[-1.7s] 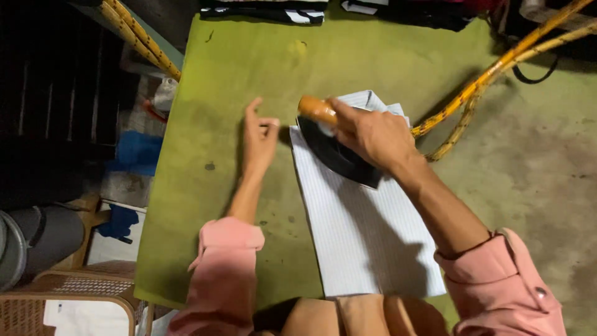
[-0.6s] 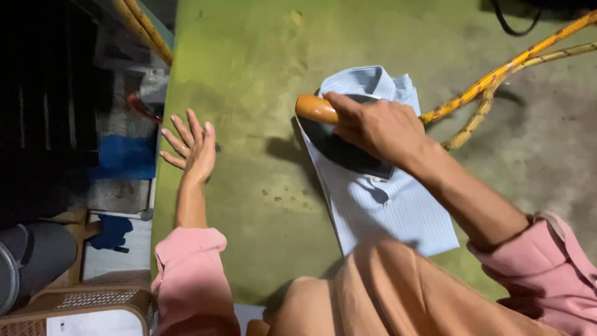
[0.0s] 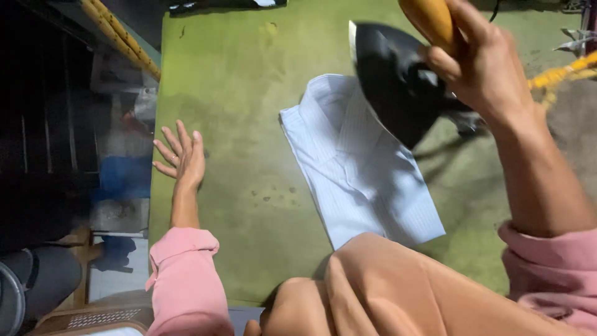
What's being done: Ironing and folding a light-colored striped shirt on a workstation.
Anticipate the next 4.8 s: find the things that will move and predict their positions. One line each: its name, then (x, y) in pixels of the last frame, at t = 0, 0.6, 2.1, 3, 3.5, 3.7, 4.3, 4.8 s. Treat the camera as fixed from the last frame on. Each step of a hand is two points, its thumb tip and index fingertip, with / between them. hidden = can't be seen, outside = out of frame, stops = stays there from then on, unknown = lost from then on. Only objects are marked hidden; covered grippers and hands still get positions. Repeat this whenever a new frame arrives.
black steam iron with wooden handle: (415, 75) (473, 111) (474, 108) (371, 88) (377, 77) (361, 112) (363, 187) (426, 196)
light blue striped shirt: (359, 168) (359, 168) (354, 142) (360, 143) stops
left hand: (195, 135)/(176, 124) (285, 119)/(277, 109) (339, 105)/(340, 87) (285, 98)/(278, 87) (282, 106)/(267, 89) (273, 97)/(258, 79) (229, 132)/(225, 107) (356, 201)/(356, 174)
right hand: (431, 53)/(436, 8) (468, 87)/(490, 46) (343, 197)/(345, 167) (374, 78)/(380, 48) (381, 57)/(386, 35) (371, 103)/(370, 75) (354, 193)/(346, 169) (431, 201)/(444, 179)

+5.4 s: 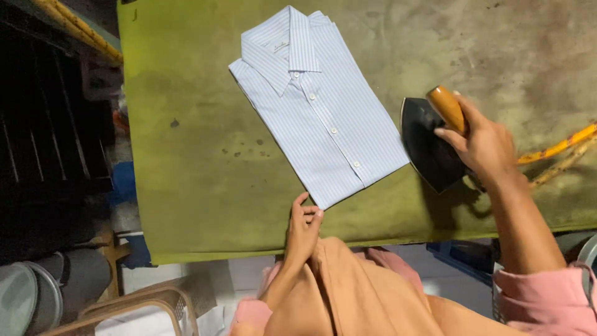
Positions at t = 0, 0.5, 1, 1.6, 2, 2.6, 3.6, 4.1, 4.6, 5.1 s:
black steam iron with wooden handle: (440, 140) (443, 145) (356, 175) (337, 209) (463, 141) (543, 108) stops
light blue striped shirt: (319, 114) (322, 120) (321, 130) (321, 130) (321, 130) (351, 122) (295, 63) (387, 114) outside outside
left hand: (319, 214)/(307, 195) (316, 211)/(312, 201) (202, 204)/(169, 198) (186, 215)/(169, 213) (309, 189)/(288, 168) (337, 206)/(338, 210) (290, 170)/(314, 153) outside outside outside
right hand: (443, 133)/(459, 96) (448, 137)/(461, 116) (363, 168)/(360, 140) (340, 209)/(332, 179) (473, 137)/(490, 105) (376, 208)/(373, 161) (338, 44)/(350, 42) (489, 174)/(419, 149) outside outside

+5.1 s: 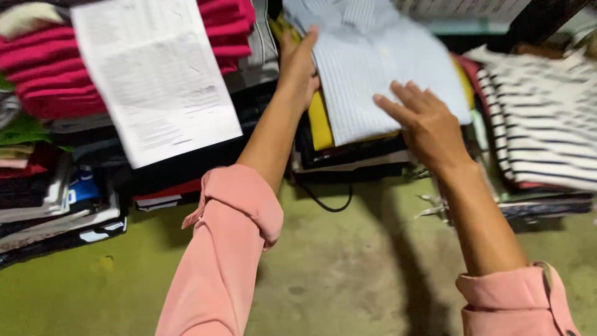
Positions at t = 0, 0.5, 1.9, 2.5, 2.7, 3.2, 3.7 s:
light blue striped shirt: (382, 61) (377, 78) (394, 91) (374, 93) (376, 103) (382, 127) hidden
left hand: (313, 30)/(298, 21) (313, 50)/(296, 23) (358, 100)/(365, 101) (370, 159)/(354, 113) unknown
right hand: (397, 119)/(378, 98) (372, 152)/(365, 99) (455, 125)/(464, 84) (454, 135)/(446, 95) unknown

